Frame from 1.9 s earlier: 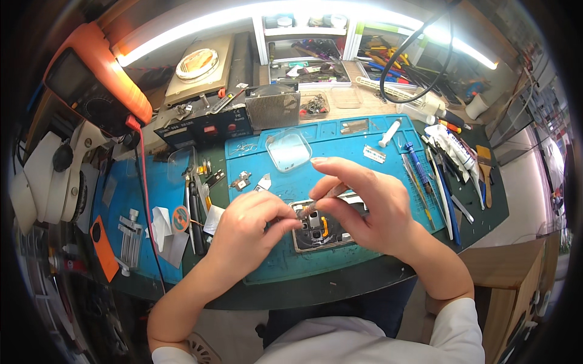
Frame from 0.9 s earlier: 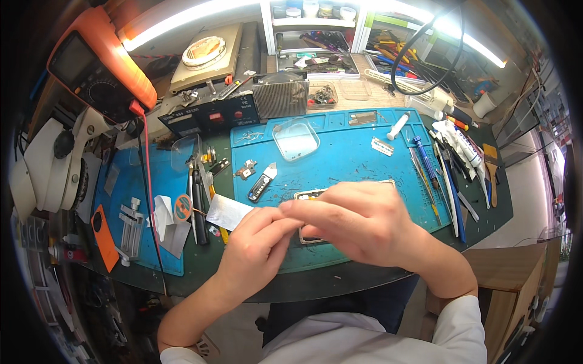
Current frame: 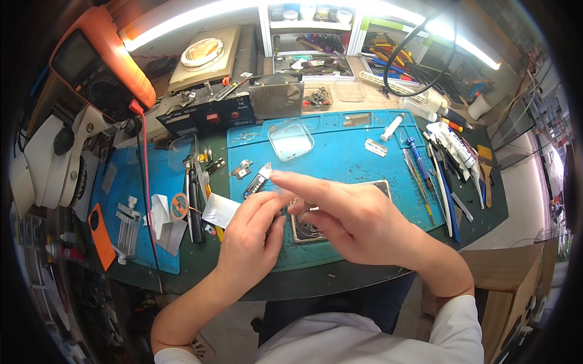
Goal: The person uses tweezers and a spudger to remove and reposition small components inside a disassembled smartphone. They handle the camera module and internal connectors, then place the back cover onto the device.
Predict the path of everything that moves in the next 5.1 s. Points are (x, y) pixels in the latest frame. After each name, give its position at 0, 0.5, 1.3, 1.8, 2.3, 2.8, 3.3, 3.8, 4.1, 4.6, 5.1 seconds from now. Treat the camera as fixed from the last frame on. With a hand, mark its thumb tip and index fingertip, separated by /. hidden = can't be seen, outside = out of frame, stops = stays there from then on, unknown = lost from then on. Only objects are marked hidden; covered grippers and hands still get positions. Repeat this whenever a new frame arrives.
copper-colored precision screwdriver: (296, 204) (311, 171) (327, 135) (328, 139) (331, 149) (334, 150) (333, 160) (326, 164) (317, 170) (308, 172) (304, 163)
left hand: (281, 221)/(286, 199) (280, 218)/(287, 196) (257, 163)/(259, 144) (279, 172)/(280, 153) (285, 177)/(282, 172) (290, 180)/(283, 174) (294, 186)/(284, 181) (288, 198)/(293, 189) (283, 199)/(292, 190) (277, 190)/(283, 183) (255, 170)/(253, 166)
right hand: (300, 216)/(274, 175) (305, 214)/(272, 173) (330, 132)/(330, 113) (333, 136)/(334, 111) (329, 146)/(332, 121) (335, 147)/(335, 113) (319, 163)/(321, 118) (317, 167)/(310, 124) (312, 174)/(295, 134) (304, 184)/(287, 147) (293, 176)/(284, 125)

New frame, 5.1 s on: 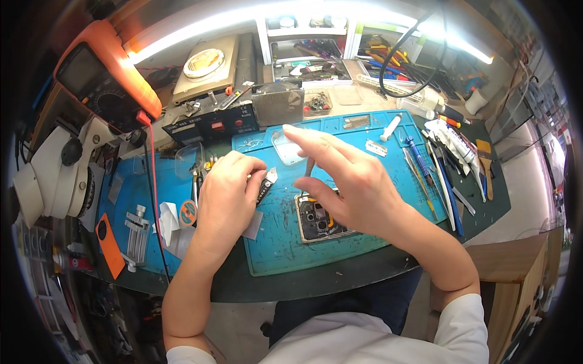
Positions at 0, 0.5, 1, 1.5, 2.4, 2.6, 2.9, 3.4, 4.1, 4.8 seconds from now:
copper-colored precision screwdriver: (310, 166) (308, 165) (309, 167) (308, 174) (330, 150) (331, 153) (333, 154) (356, 186) (347, 231) (359, 217)
left hand: (262, 175)/(260, 171) (235, 156)/(234, 152) (273, 178)/(268, 176) (274, 178)/(269, 177) (284, 178)/(290, 166) (288, 183)/(294, 167) (293, 188)/(295, 169) (315, 215)/(321, 193) (325, 238)/(343, 220) (265, 169)/(266, 149)
right hand: (300, 179)/(290, 130) (299, 182)/(280, 136) (299, 178)/(284, 131) (303, 179)/(287, 133) (319, 157)/(320, 105) (317, 160)/(320, 107) (321, 161)/(325, 107) (347, 192)/(346, 155) (353, 233)/(339, 211) (353, 221)/(344, 183)

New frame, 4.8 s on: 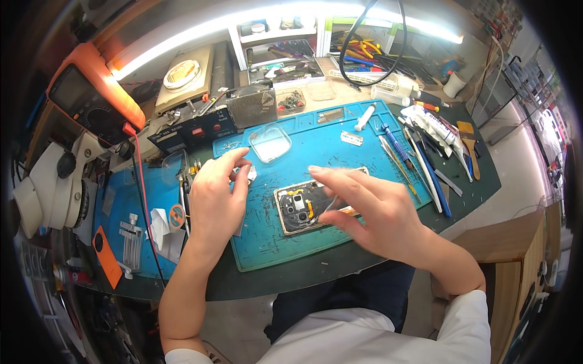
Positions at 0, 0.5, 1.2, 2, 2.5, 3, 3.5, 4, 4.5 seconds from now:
smartphone with open back: (323, 200) (323, 200) (325, 202) (233, 181) (215, 180) (224, 178) (227, 179) stops
copper-colored precision screwdriver: (333, 204) (331, 204) (342, 215) (284, 160) (286, 176) stops
left hand: (244, 169)/(244, 150) (248, 172)/(248, 152) (293, 237)/(298, 172) (202, 216)/(259, 156) (154, 191)/(241, 161) (171, 196)/(248, 162) (179, 195)/(253, 164) (181, 193)/(256, 166) (184, 191)/(256, 165)
right hand: (330, 209)/(313, 171) (329, 211)/(307, 173) (344, 228)/(338, 204) (255, 177)/(241, 179) (268, 185)/(257, 200) (267, 186)/(260, 199) stops

